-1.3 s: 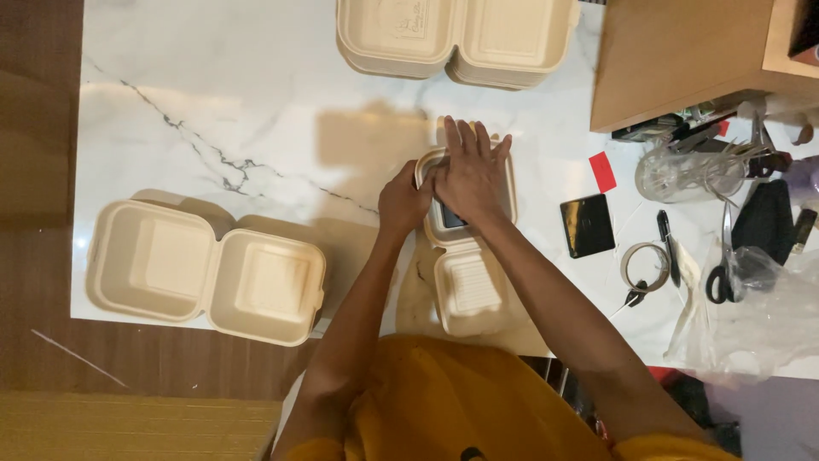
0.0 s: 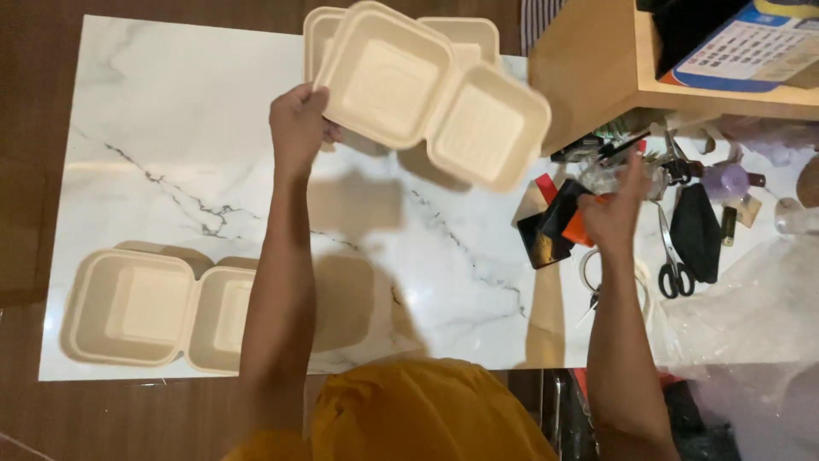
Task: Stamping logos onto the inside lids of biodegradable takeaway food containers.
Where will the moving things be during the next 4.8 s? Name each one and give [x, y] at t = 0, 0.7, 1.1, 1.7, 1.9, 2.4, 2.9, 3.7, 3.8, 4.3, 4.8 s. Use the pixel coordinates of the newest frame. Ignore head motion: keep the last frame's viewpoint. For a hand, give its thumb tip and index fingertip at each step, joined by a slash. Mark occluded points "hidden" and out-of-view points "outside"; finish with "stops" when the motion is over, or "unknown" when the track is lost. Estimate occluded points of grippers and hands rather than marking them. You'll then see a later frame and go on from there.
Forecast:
beige clamshell takeaway container: [433, 100] [415, 105] stops
beige clamshell takeaway container: [189, 314] [189, 314] [208, 333] [198, 332] [200, 335] [154, 340] [137, 339] [447, 276] [445, 275] [440, 280] [444, 292]
orange and black logo stamp: [575, 215] [544, 252] [559, 257] [559, 257] [559, 257] [559, 257] [559, 257] [583, 252] [584, 248] [441, 239] [420, 249]
left hand: [324, 91]/[336, 100] [325, 118]/[275, 94] [314, 314]/[288, 322] [304, 348]/[302, 357] [300, 349]/[295, 343] [143, 383]/[164, 395] [81, 422]/[115, 410] [523, 361]/[515, 329] [523, 358]/[513, 321] [381, 247]/[377, 224] [389, 251]/[379, 222]
right hand: [586, 197]/[635, 149] [543, 219]/[567, 184] [489, 244]/[499, 207] [351, 332]/[329, 312] [339, 361]/[303, 346] [269, 369]/[249, 354] [226, 378]/[197, 361] [595, 246]/[634, 221] [578, 245]/[616, 222] [442, 240]/[451, 205] [418, 254]/[418, 221]

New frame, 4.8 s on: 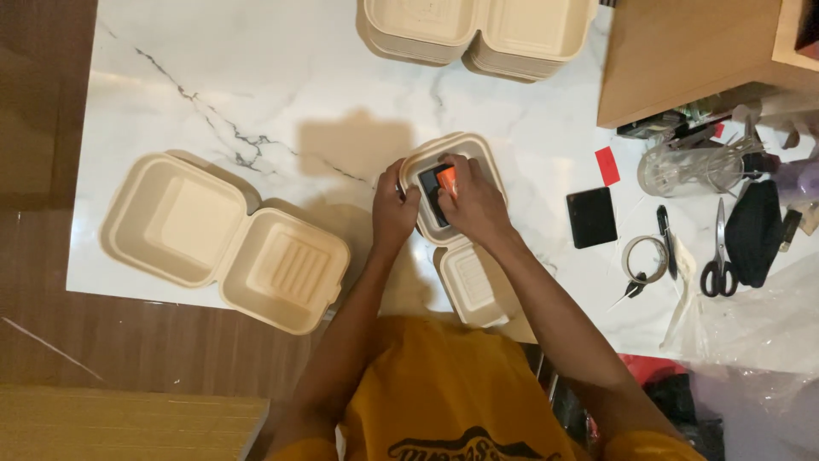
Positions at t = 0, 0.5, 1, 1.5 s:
left hand: [410, 188]/[404, 156] [418, 189]/[410, 166] [418, 178]/[407, 169] [423, 174]/[415, 167]
right hand: [441, 194]/[447, 158] [444, 197]/[449, 163] [419, 173]/[431, 130] [429, 185]/[427, 122]

